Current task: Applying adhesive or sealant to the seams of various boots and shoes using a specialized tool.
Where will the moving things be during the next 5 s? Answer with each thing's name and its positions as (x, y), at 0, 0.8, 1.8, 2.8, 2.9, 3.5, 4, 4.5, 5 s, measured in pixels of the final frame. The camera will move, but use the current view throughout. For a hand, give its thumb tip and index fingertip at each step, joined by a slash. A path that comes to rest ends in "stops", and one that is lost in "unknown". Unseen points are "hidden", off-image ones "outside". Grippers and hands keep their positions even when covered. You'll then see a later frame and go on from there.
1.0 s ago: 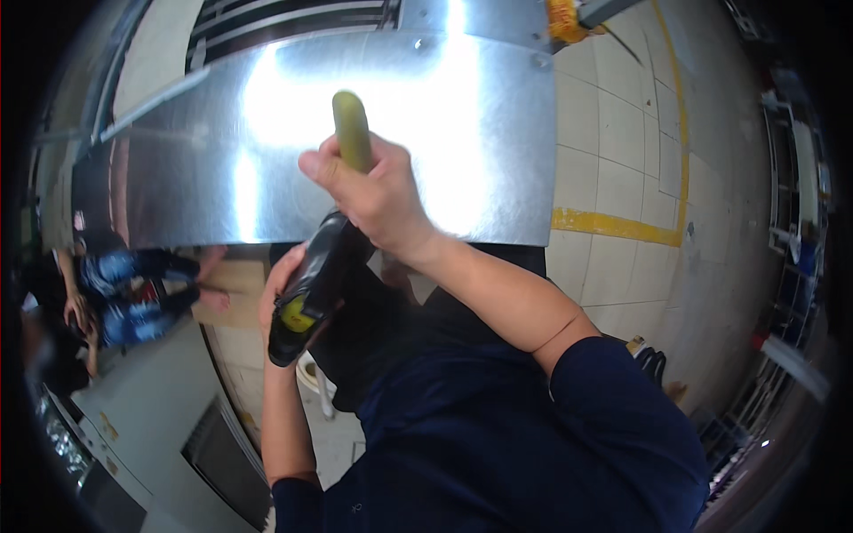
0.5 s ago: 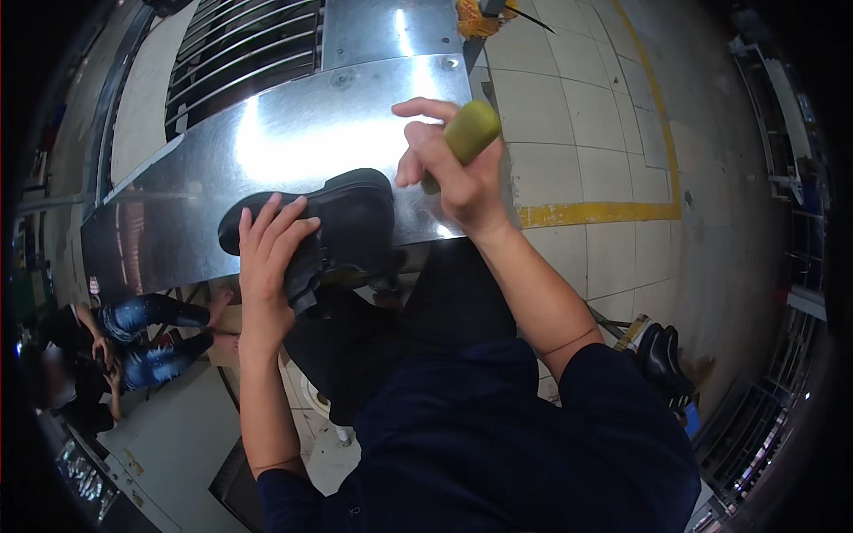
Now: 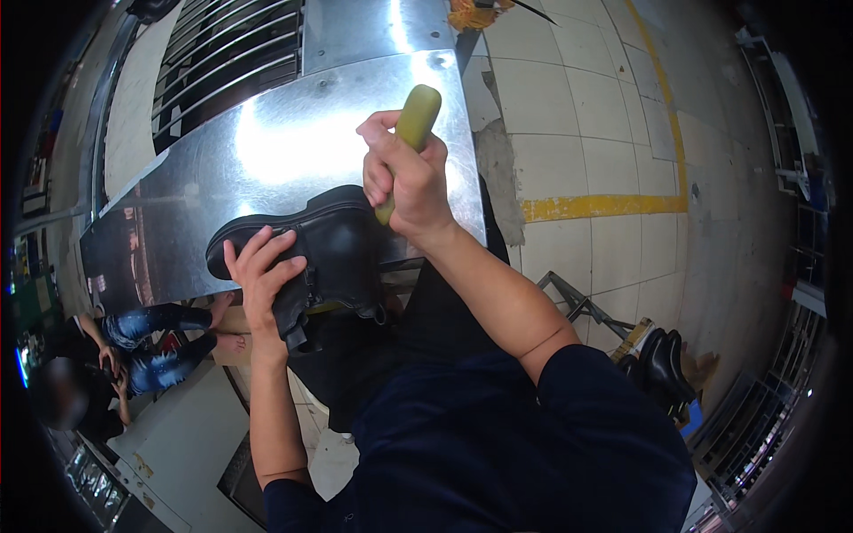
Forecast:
black ankle boot: (320, 251) (300, 254) (307, 213) (332, 214) (337, 211) (353, 178) (291, 216) (214, 514) outside
yellow-green applicator tool: (409, 144) (248, 174) (347, 100) (446, 183) (477, 214) (479, 279) (380, 153) (329, 296) (324, 243)
left hand: (308, 286)/(301, 260) (342, 291)/(330, 265) (292, 224)/(291, 194) (315, 192)/(299, 181) (333, 181)/(303, 174) (251, 146)/(271, 130) (309, 259)/(270, 237) (217, 514)/(215, 521) outside
right hand: (370, 129)/(365, 130) (230, 209)/(240, 202) (337, 63)/(320, 64) (435, 153)/(417, 189) (469, 184)/(447, 216) (454, 260)/(444, 267) (341, 165)/(343, 160) (312, 303)/(313, 298) (313, 263)/(323, 259)

